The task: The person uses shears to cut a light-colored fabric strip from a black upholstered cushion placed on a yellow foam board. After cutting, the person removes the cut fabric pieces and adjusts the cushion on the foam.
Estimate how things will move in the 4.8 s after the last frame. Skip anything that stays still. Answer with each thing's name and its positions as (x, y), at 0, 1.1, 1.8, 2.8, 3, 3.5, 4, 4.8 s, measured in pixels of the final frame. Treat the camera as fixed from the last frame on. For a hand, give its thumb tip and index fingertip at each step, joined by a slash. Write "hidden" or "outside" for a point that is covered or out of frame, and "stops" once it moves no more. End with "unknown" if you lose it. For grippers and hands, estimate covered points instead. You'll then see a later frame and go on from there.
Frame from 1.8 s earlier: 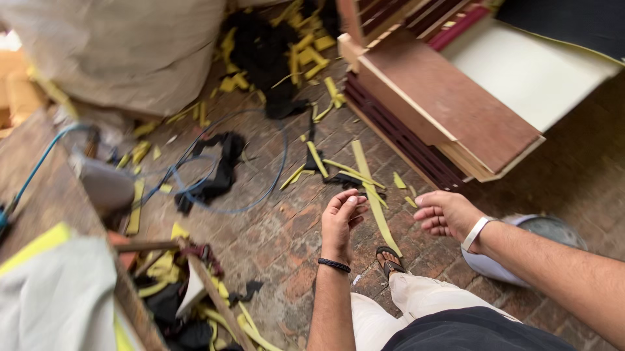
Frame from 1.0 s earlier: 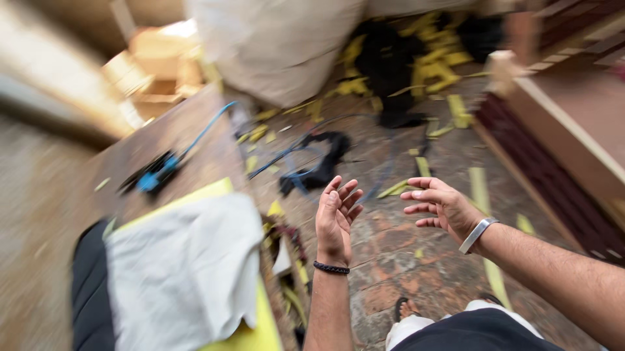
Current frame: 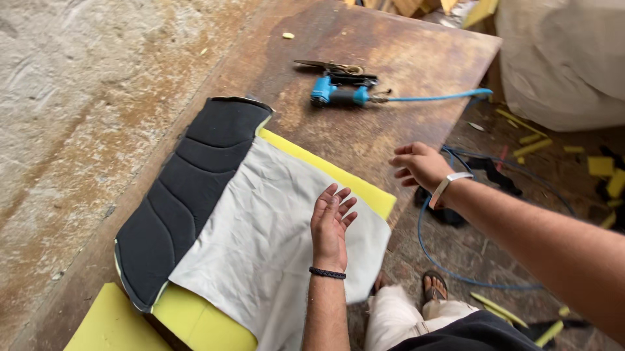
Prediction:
large metal shears: (332, 67) (318, 70) (301, 136) outside outside outside outside outside
light grey fabric sheet: (273, 239) (273, 239) (273, 239) (316, 278) (318, 294) (314, 285) (305, 284) (291, 248)
left hand: (333, 200)/(335, 187) (298, 132)/(299, 129) (258, 326)/(237, 336) outside outside outside outside outside
right hand: (394, 160)/(395, 155) (354, 89)/(347, 86) (321, 162)/(340, 168) outside outside outside outside outside

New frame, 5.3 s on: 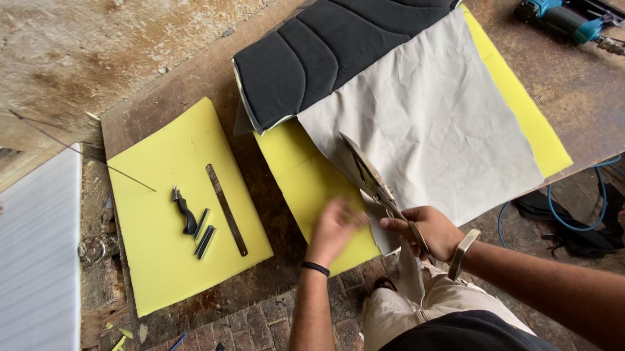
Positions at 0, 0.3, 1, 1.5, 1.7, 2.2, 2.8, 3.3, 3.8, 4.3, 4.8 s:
large metal shears: (385, 197) (372, 186) (367, 164) (369, 159) (372, 160) (412, 198) (502, 324) (507, 328) (507, 319) (478, 285) (471, 255)
light grey fabric sheet: (425, 132) (417, 129) (428, 125) (433, 123) (435, 123) (443, 121) (450, 141) (484, 175) (480, 179) (461, 177) (463, 154)
left hand: (369, 219)/(356, 209) (344, 166)/(342, 173) (355, 182)/(346, 191) (354, 186)/(342, 194) (348, 187)/(344, 190) (345, 177)/(330, 158) (442, 260)/(431, 250) (458, 282)/(460, 280) (462, 294)/(464, 285) (458, 296)/(459, 291) (459, 296)/(457, 294)
right hand: (385, 222)/(396, 237) (375, 214)/(386, 226) (362, 188)/(381, 207) (362, 187)/(385, 207) (363, 187)/(384, 202) (403, 232)/(416, 247) outside outside outside (481, 332)/(492, 338) (463, 279)/(469, 292)

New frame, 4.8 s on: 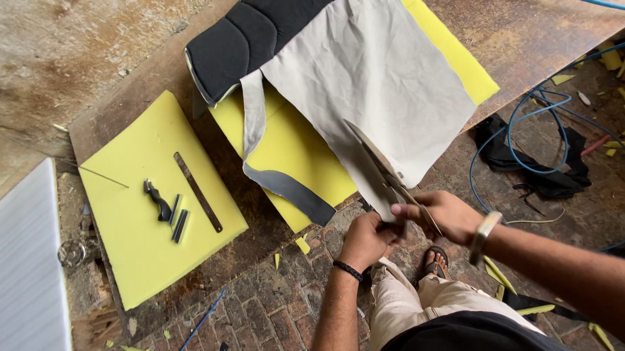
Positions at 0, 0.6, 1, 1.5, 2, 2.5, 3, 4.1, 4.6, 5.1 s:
large metal shears: (395, 182) (376, 165) (357, 146) (337, 127) (314, 105) (317, 103) (314, 97) (424, 177) (480, 230) (466, 211)
light grey fabric sheet: (371, 93) (352, 74) (351, 68) (349, 69) (350, 67) (355, 66) (353, 62) (382, 70) (384, 65) (401, 74)
left hand: (397, 226)/(397, 226) (334, 133)/(316, 130) (336, 138)/(337, 142) (334, 146)/(322, 153) (331, 153)/(328, 154) (331, 162)/(320, 167) (328, 164)/(320, 166) (378, 165)/(362, 169) (400, 176)/(401, 175) (430, 184)/(426, 181)
right hand: (388, 203)/(402, 219) (373, 192)/(390, 210) (354, 178)/(372, 192) (333, 149)/(353, 166) (313, 126)/(337, 145) (315, 128)/(341, 144) (309, 115)/(339, 132) (416, 208)/(430, 226) (495, 263)/(494, 263) (479, 253)/(482, 247)

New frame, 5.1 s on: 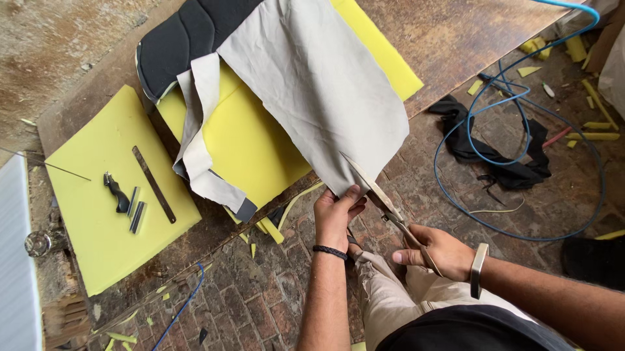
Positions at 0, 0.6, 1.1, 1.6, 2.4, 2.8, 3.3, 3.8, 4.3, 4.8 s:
large metal shears: (392, 214) (377, 197) (340, 162) (317, 141) (312, 120) (298, 109) (272, 85) (272, 84) (267, 81) (340, 113)
light grey fabric sheet: (317, 83) (312, 72) (308, 75) (308, 74) (318, 66) (307, 64) (309, 62) (303, 60) (306, 61) (324, 51)
left hand: (356, 188)/(355, 184) (352, 192)/(354, 191) (348, 203)/(346, 201) (339, 211)/(341, 208) (283, 102)/(284, 104) (283, 111)/(284, 116) (278, 115)/(277, 118) (276, 125)/(272, 123) (265, 132)/(268, 130) (293, 121)/(267, 110)
right hand: (396, 255)/(407, 248) (371, 225)/(394, 235) (340, 193)/(358, 205) (311, 166)/(333, 182) (309, 145)/(330, 162) (294, 130)/(320, 148) (268, 109)/(292, 129) (271, 110)/(297, 126) (261, 103)/(289, 119) (333, 142)/(348, 160)

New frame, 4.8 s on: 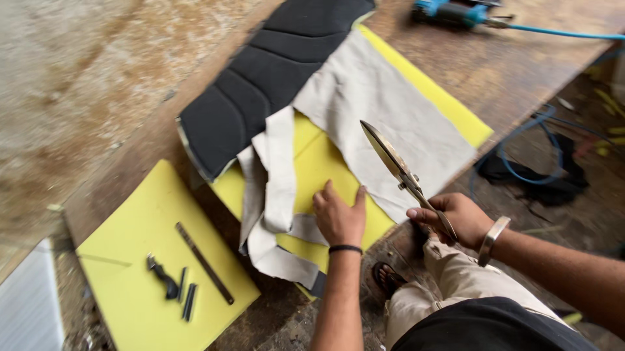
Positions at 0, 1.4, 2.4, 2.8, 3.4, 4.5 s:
large metal shears: (408, 181) (498, 252) (431, 197) (424, 176) (397, 174) (355, 126)
light grey fabric sheet: (381, 122) (398, 142) (378, 133) (379, 122) (369, 119) (368, 116)
left hand: (356, 191)/(325, 181) (450, 228)/(448, 225) (450, 236)/(447, 231) (449, 235)/(431, 222) (377, 164)/(376, 166) (379, 178)/(373, 185)
right hand: (410, 214)/(422, 227) (517, 292)/(529, 301) (439, 228)/(451, 236) (425, 205)/(442, 221) (408, 206)/(426, 216) (360, 154)/(382, 168)

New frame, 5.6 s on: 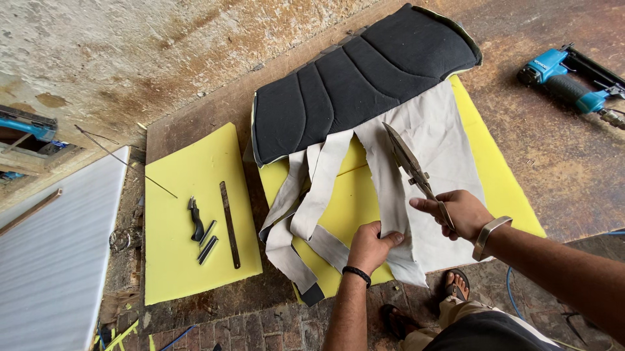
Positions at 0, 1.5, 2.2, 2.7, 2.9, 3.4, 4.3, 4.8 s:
large metal shears: (418, 176) (422, 204) (510, 336) outside outside (512, 341) (476, 268) (482, 255)
light grey fabric sheet: (428, 166) (425, 169) (433, 161) (434, 176) (446, 187) (439, 180) (427, 163) (435, 163)
left hand: (402, 235)/(387, 243) (330, 222)/(311, 213) (442, 250)/(414, 235) (461, 281)/(458, 277) (466, 285)/(465, 279) (473, 293)/(473, 282) (465, 304)/(457, 299) (459, 320)/(457, 303)
right hand: (411, 202)/(430, 221) (419, 231)/(436, 247) outside outside outside outside (469, 311)/(477, 323) (472, 288)/(476, 303)

